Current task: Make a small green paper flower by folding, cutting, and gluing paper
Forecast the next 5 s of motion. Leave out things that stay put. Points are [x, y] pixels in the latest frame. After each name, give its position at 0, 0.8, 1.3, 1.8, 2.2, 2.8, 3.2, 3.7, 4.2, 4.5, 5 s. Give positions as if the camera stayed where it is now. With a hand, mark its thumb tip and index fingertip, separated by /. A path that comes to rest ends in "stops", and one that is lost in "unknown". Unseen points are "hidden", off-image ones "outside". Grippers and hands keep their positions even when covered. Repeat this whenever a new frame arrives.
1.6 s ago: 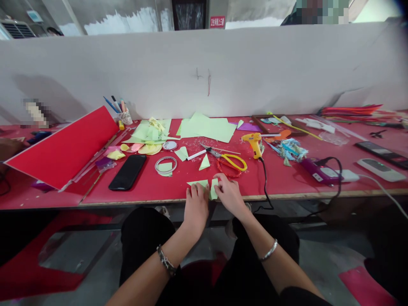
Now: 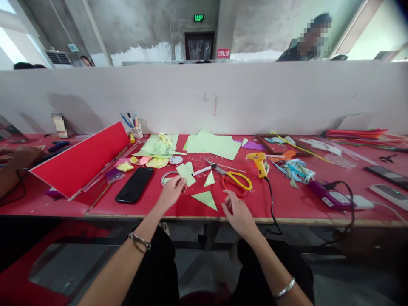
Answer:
large green paper triangle: [206, 199] [206, 199] [204, 196] [208, 206] [217, 210] [213, 204] stops
green rectangular paper strip: [186, 174] [151, 146] [161, 148] stops
left hand: [186, 179]/[185, 188] [170, 150]/[166, 147] [199, 201]/[201, 188] [200, 222]/[210, 205] [206, 217]/[213, 212] [207, 208]/[201, 212] [205, 206]/[197, 211] [203, 203]/[197, 208] [211, 226]/[215, 211] [193, 223]/[201, 211] [193, 222]/[201, 211]
right hand: [224, 203]/[222, 192] [225, 203]/[221, 197] [212, 203]/[207, 190] [221, 208]/[212, 207] [226, 219]/[218, 215] [218, 203]/[221, 210] [216, 200]/[221, 208] [215, 199]/[221, 206] [216, 198]/[220, 205] [216, 199]/[221, 205] [217, 207]/[222, 197]

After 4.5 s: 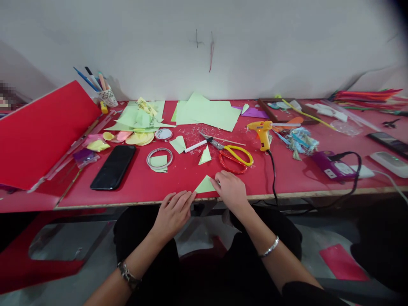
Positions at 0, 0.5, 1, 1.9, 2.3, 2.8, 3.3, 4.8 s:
large green paper triangle: [206, 185] [208, 184] [209, 184] [202, 169] [202, 143] [206, 147] [211, 150] [208, 146]
left hand: [188, 206]/[196, 193] [187, 205]/[195, 193] [195, 202]/[195, 189] [190, 170]/[195, 174] [193, 146]/[190, 148] [200, 145]/[195, 134] [206, 150]/[205, 144] [208, 152]/[206, 155]
right hand: [212, 179]/[217, 184] [213, 187]/[219, 176] [233, 185]/[230, 178] [221, 169]/[204, 165] [210, 146]/[210, 149] [215, 150]/[217, 154] [216, 153]/[221, 157] [212, 151]/[211, 155]

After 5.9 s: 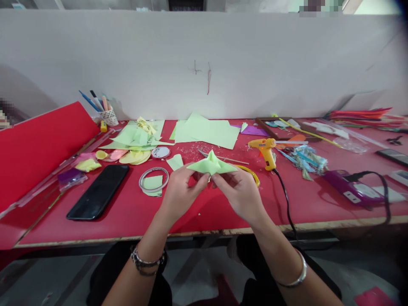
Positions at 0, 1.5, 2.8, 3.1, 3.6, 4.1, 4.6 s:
large green paper triangle: [212, 166] [212, 177] [214, 169] [215, 173] [215, 173] [213, 174] [202, 169]
left hand: [208, 174]/[205, 183] [216, 181]/[215, 176] [212, 177]/[209, 179] [210, 178]/[208, 178] [211, 175]/[204, 186] [212, 174]/[200, 190] [202, 169]/[190, 188]
right hand: [212, 175]/[208, 176] [215, 177]/[220, 177] [219, 174]/[219, 171] [220, 175]/[221, 175] [216, 173]/[215, 168] [213, 175]/[214, 186] [210, 180]/[212, 192]

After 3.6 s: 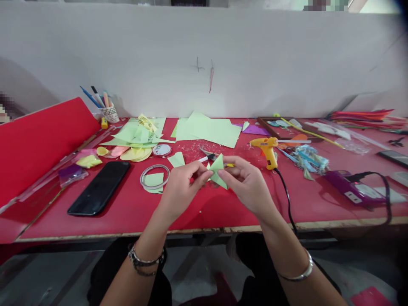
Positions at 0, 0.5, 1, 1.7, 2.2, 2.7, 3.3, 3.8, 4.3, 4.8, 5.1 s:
large green paper triangle: [217, 170] [215, 171] [204, 165] [211, 174] [218, 168] [216, 167] [216, 174] [209, 186] [207, 194] [204, 198] [209, 196]
left hand: [213, 172]/[206, 183] [214, 171]/[202, 187] [204, 166]/[192, 185] [206, 168]/[199, 190] [213, 171]/[211, 193] [216, 176]/[213, 194] [211, 186]/[213, 197] [206, 194]/[202, 206] [205, 201]/[198, 215] [201, 199]/[196, 214] [200, 192]/[203, 186]
right hand: [218, 170]/[217, 165] [215, 172]/[215, 184] [212, 177]/[214, 190] [216, 180]/[209, 178] [218, 170]/[224, 176] [215, 170]/[219, 166] [211, 178]/[214, 193] [208, 193]/[213, 204] [211, 199]/[207, 188] [208, 203]/[204, 203] [213, 198]/[212, 203]

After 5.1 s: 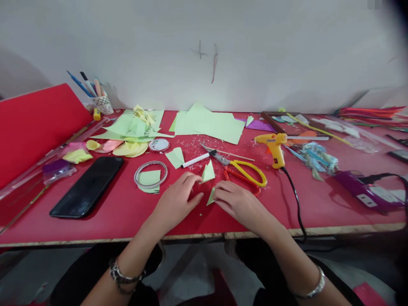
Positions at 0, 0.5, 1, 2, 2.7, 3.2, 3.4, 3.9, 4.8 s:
large green paper triangle: [211, 197] [208, 208] stops
small folded green paper triangle: [208, 173] [210, 172] [207, 171] [202, 180] [204, 178] [204, 173] [202, 174] [199, 173] [199, 177]
left hand: [200, 193]/[204, 185] [204, 186]/[207, 180] [203, 184]/[204, 180] [197, 182]/[201, 168] [197, 181]/[205, 169] [199, 171]/[203, 174] [195, 171]/[202, 167] [195, 175]/[203, 166] [197, 181]/[205, 177]
right hand: [215, 200]/[214, 205] [217, 191]/[210, 189] [219, 186]/[207, 179] [211, 181]/[205, 181] [207, 177]/[203, 173] [205, 174]/[204, 181] [206, 171]/[208, 184] [204, 172]/[205, 180] [203, 177]/[204, 183]

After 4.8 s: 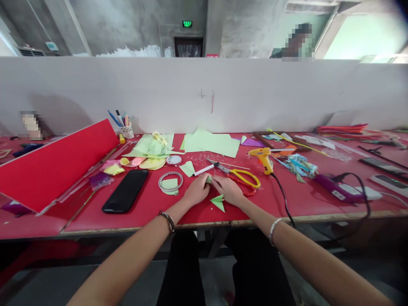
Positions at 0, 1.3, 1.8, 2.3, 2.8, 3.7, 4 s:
small folded green paper triangle: [209, 179] hidden [207, 174] stops
left hand: [206, 185]/[213, 181] [206, 190]/[212, 188] [204, 172]/[206, 177] [204, 170]/[205, 179] [205, 170]/[209, 168] [207, 173]/[211, 171] [207, 173]/[210, 170]
right hand: [211, 181]/[212, 187] [211, 187]/[212, 195] [207, 171]/[214, 184] [203, 176]/[206, 191] [205, 173]/[207, 187] [208, 172]/[214, 186] [208, 170]/[215, 184]

